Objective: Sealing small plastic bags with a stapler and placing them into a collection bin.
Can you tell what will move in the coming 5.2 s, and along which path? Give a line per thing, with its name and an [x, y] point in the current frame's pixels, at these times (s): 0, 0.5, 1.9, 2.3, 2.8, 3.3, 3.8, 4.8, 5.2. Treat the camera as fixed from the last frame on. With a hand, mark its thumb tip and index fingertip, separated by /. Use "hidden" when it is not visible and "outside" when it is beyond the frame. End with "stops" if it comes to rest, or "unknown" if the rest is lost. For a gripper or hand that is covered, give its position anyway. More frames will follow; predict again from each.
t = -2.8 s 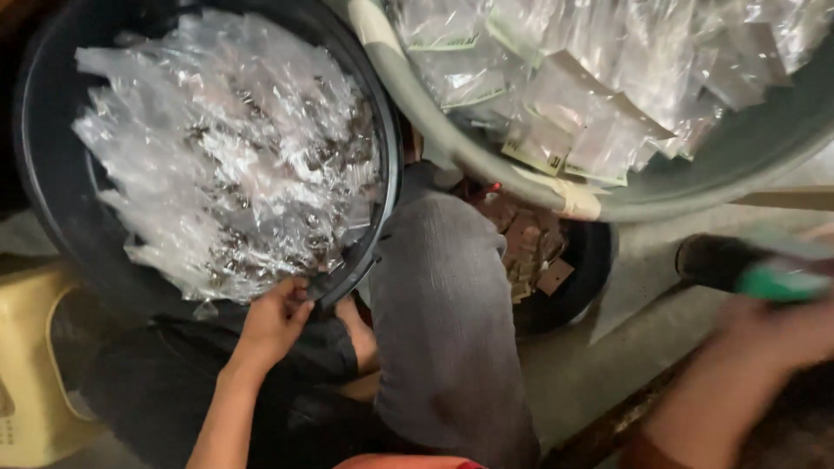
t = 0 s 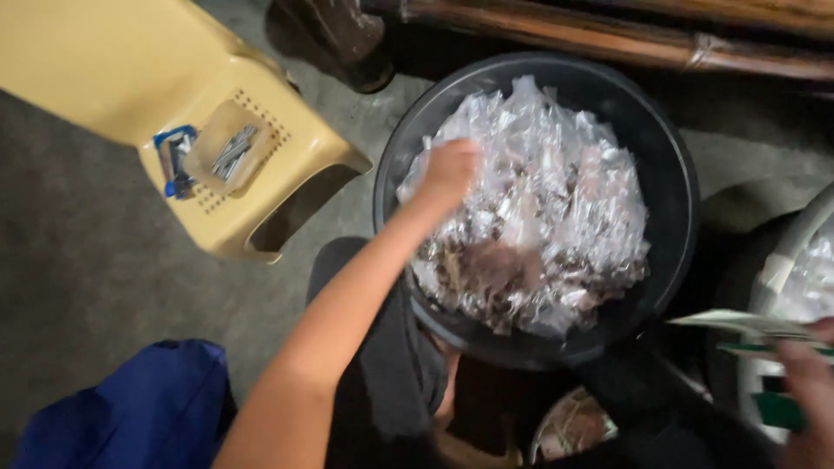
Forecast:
green and white stapler: [779, 380] [785, 368] outside [755, 288] [760, 304] [807, 360] outside outside outside
pale green header card: [740, 323] [735, 315] [661, 319] [642, 334] [654, 280] [775, 298] [733, 279] [737, 309] [726, 306]
small clear filled plastic bag: hidden [494, 160] [599, 381] [626, 365] [618, 320] [696, 286] [669, 300] [664, 321] hidden
small clear filled plastic bag: hidden hidden hidden hidden hidden hidden [495, 180] [746, 273] [626, 367]
left hand: [470, 157]/[477, 171] [478, 175]/[476, 176] [646, 324]/[654, 294] [664, 332]/[652, 326] [670, 320]/[667, 265] [449, 167]/[431, 172] [492, 154]/[490, 167] [723, 313]/[760, 268] [660, 311]/[705, 299]
right hand: [796, 345]/[801, 339] [767, 325]/[810, 323] outside [800, 244]/[745, 264] [686, 287]/[708, 276] [823, 321]/[829, 318] [771, 287]/[813, 289] [743, 300]/[815, 306] [750, 320]/[810, 325]

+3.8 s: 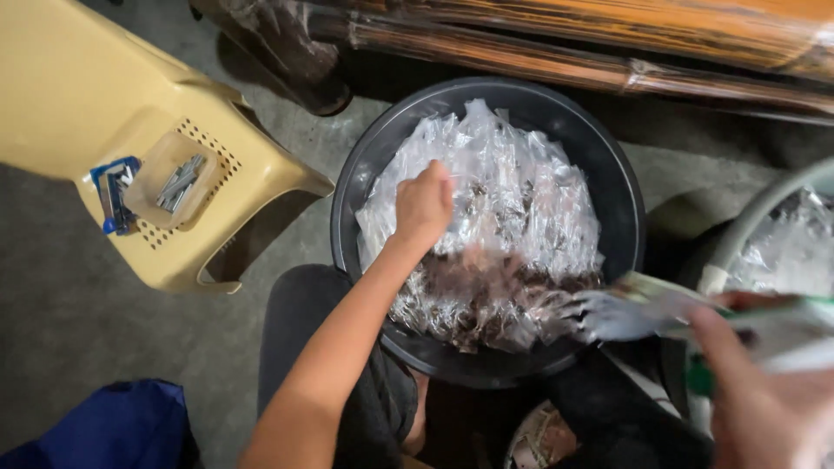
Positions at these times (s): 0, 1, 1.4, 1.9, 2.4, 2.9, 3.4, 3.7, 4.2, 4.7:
green and white stapler: [762, 344] [764, 361] [757, 384] [678, 273] [705, 318] [748, 381] [733, 321] [651, 300] [745, 356] [736, 367]
pale green header card: [667, 294] [652, 338] [643, 336] [582, 325] [625, 311] [713, 325] [632, 287] [577, 276] [635, 318] [597, 319]
small clear filled plastic bag: [612, 317] [596, 346] hidden hidden hidden [646, 333] hidden hidden hidden hidden
small clear filled plastic bag: [450, 202] [648, 310] [559, 399] [554, 386] [574, 336] [626, 285] [592, 304] [547, 298] hidden hidden
small clear filled plastic bag: hidden hidden hidden hidden hidden hidden [485, 172] [578, 176] [600, 352] [582, 392]
left hand: [446, 176]/[444, 189] [631, 349]/[659, 304] [582, 344]/[620, 332] [597, 331]/[595, 320] [605, 329]/[614, 305] [412, 202]/[401, 202] [494, 185]/[477, 176] [543, 222]/[562, 202] [650, 353]/[709, 349] [613, 354]/[608, 263]
right hand: [700, 302]/[736, 302] [664, 324]/[725, 328] [667, 346]/[720, 348] [686, 221]/[666, 260] [653, 325]/[694, 320] [726, 340]/[764, 325] [665, 302]/[708, 305] [598, 289]/[637, 292] [633, 325]/[699, 314] [628, 333]/[702, 329]

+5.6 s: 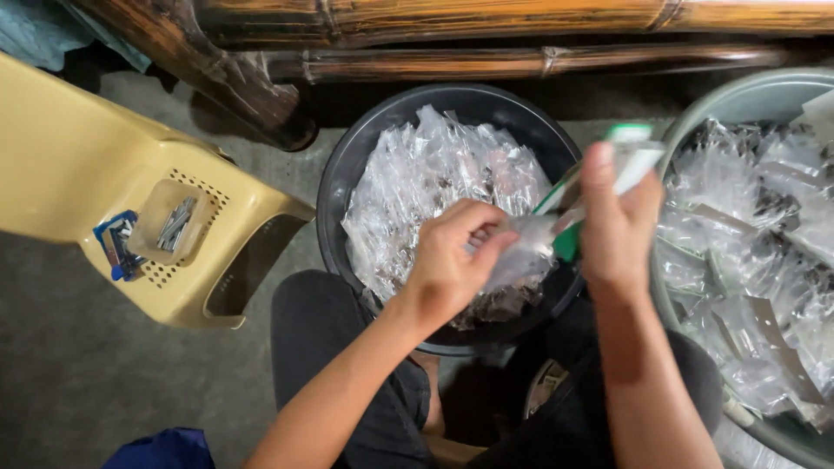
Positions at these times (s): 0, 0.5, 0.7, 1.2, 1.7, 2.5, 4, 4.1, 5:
green and white stapler: [602, 185] [586, 189] [558, 188] [594, 227] [574, 213] [574, 212] hidden outside [648, 433]
pale green header card: [515, 234] [518, 235] [513, 243] [528, 204] [520, 210] [539, 212] hidden hidden hidden
small clear filled plastic bag: [519, 258] [518, 268] [524, 277] [513, 252] [517, 249] [524, 277] hidden hidden hidden
left hand: [518, 236]/[513, 231] [521, 244]/[507, 234] [527, 249]/[506, 232] [505, 213]/[481, 198] [492, 225]/[487, 216] [517, 214]/[495, 167] [464, 316]/[468, 303] [461, 319]/[464, 305] [425, 335]/[424, 323]
right hand: [597, 148]/[584, 184] [591, 155]/[579, 178] [545, 148]/[549, 185] [543, 232]/[577, 219] [557, 227]/[574, 209] [550, 231]/[563, 214] unknown

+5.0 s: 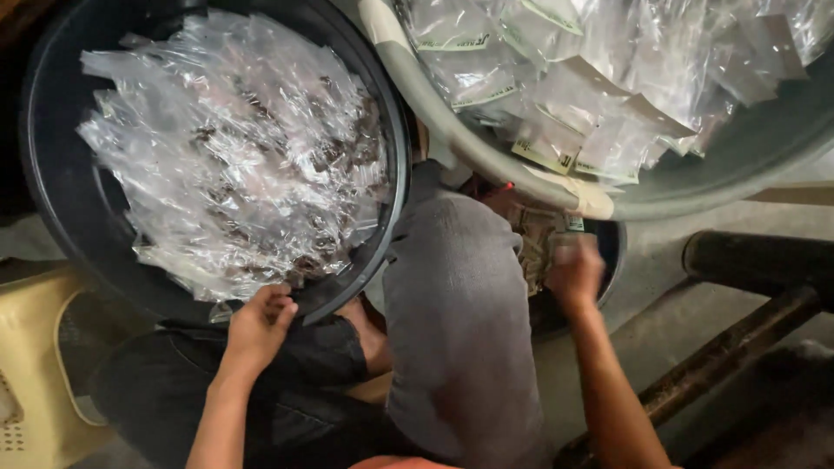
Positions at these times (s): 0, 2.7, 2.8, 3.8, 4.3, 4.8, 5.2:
green and white stapler: [568, 234] [453, 188] [431, 184] outside outside [115, 157] [274, 123]
pale green header card: hidden [391, 135] [370, 147] outside outside [90, 295] [124, 212]
small clear filled plastic bag: hidden [150, 227] [140, 230] outside outside [139, 334] [168, 266]
left hand: [293, 309]/[288, 295] [110, 205]/[117, 214] [92, 207]/[106, 214] outside outside [119, 292]/[72, 292] [126, 234]/[127, 199]
right hand: [555, 250]/[574, 244] [401, 148]/[417, 129] [401, 148]/[417, 129] outside outside outside/[103, 118] [227, 119]/[221, 90]

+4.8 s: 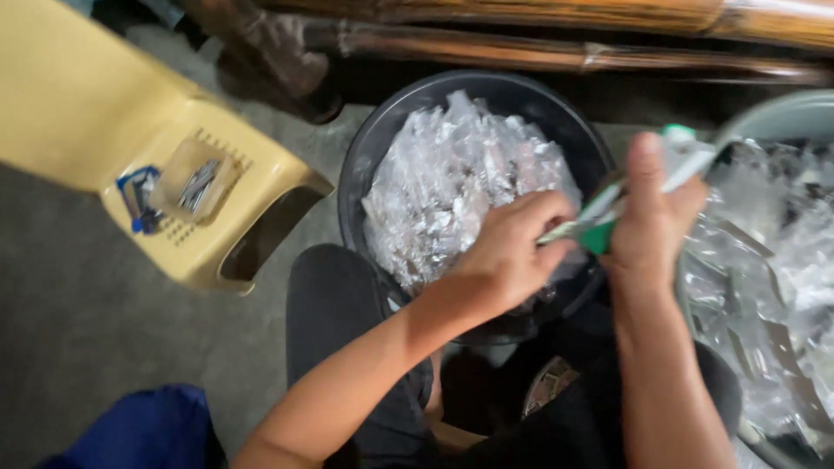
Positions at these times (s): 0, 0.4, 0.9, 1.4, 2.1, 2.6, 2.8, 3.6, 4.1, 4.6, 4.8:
green and white stapler: [632, 193] [667, 230] [675, 237] [664, 226] [649, 212] [641, 233] [640, 243] [736, 191] [747, 211] [673, 157] [718, 158]
pale green header card: [558, 234] [571, 208] [620, 205] [586, 210] [565, 230] [567, 257] [570, 257] [615, 157] [626, 188] [561, 206] [558, 194]
small clear filled plastic bag: [554, 271] [546, 245] [580, 229] [559, 230] [543, 252] [532, 271] [527, 280] hidden hidden hidden hidden
small clear filled plastic bag: hidden hidden hidden [431, 145] [625, 110] [710, 173] [720, 176] [590, 172] [574, 221] [561, 234] [548, 231]
left hand: [566, 244]/[568, 229] [563, 217]/[572, 202] [386, 217]/[388, 213] [443, 124]/[440, 125] [626, 105]/[624, 108] [648, 197]/[630, 200] [660, 202]/[660, 193] [597, 242]/[560, 144] [597, 262]/[621, 184] [568, 222]/[568, 212] [545, 211]/[549, 199]
right hand: [647, 140]/[651, 178] [640, 209]/[639, 193] [649, 214]/[665, 209] [620, 218]/[638, 210] [600, 229]/[652, 145] [602, 248]/[608, 209] [605, 249]/[606, 228] [650, 177]/[710, 153] [658, 204]/[715, 181] [682, 107]/[670, 147] [765, 114]/[721, 120]

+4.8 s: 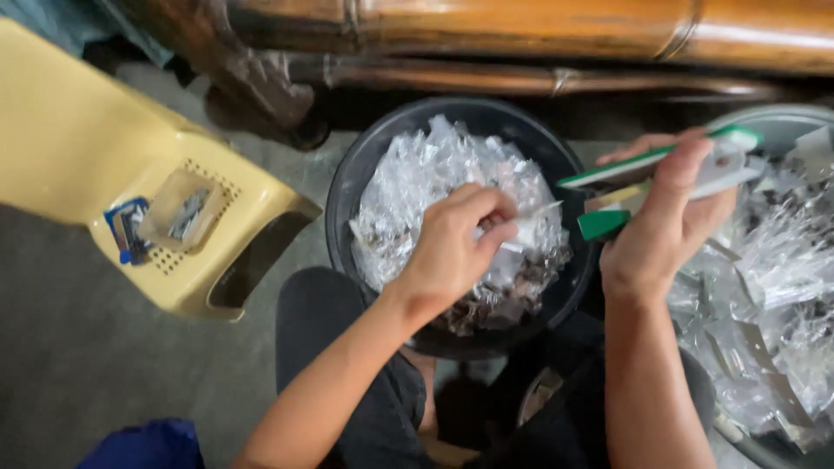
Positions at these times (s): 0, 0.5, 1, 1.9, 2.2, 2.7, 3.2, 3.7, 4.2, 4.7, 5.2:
green and white stapler: [662, 180] [593, 183] [645, 228] [634, 229] [614, 239] [620, 238] [647, 254] [629, 211] [601, 203] [571, 212] [595, 241]
pale green header card: [528, 215] [510, 223] [578, 205] [554, 215] [531, 223] [545, 228] [550, 244] [546, 248] [516, 235] [517, 251] [526, 219]
small clear filled plastic bag: [521, 250] [513, 257] [535, 237] [537, 241] [512, 250] hidden hidden hidden hidden hidden hidden
small clear filled plastic bag: hidden hidden hidden [451, 171] [500, 134] [526, 218] [530, 263] [532, 278] [516, 269] [522, 289] [511, 265]
left hand: [517, 231]/[520, 221] [522, 233]/[515, 218] [514, 214]/[516, 183] [452, 167]/[439, 170] [504, 164]/[495, 132] [528, 235]/[502, 167] [550, 294]/[572, 240] [548, 250]/[548, 241] [517, 244]/[511, 232] [531, 265]/[522, 250] [535, 243]/[503, 196]
right hand: [694, 142]/[663, 146] [598, 136]/[595, 160] [598, 216]/[634, 215] [583, 228]/[611, 220] [560, 237]/[595, 226] [549, 238]/[586, 225] [582, 249]/[625, 236] [631, 167]/[603, 192] [600, 166]/[594, 191] [565, 169]/[567, 208] [540, 245]/[571, 232]

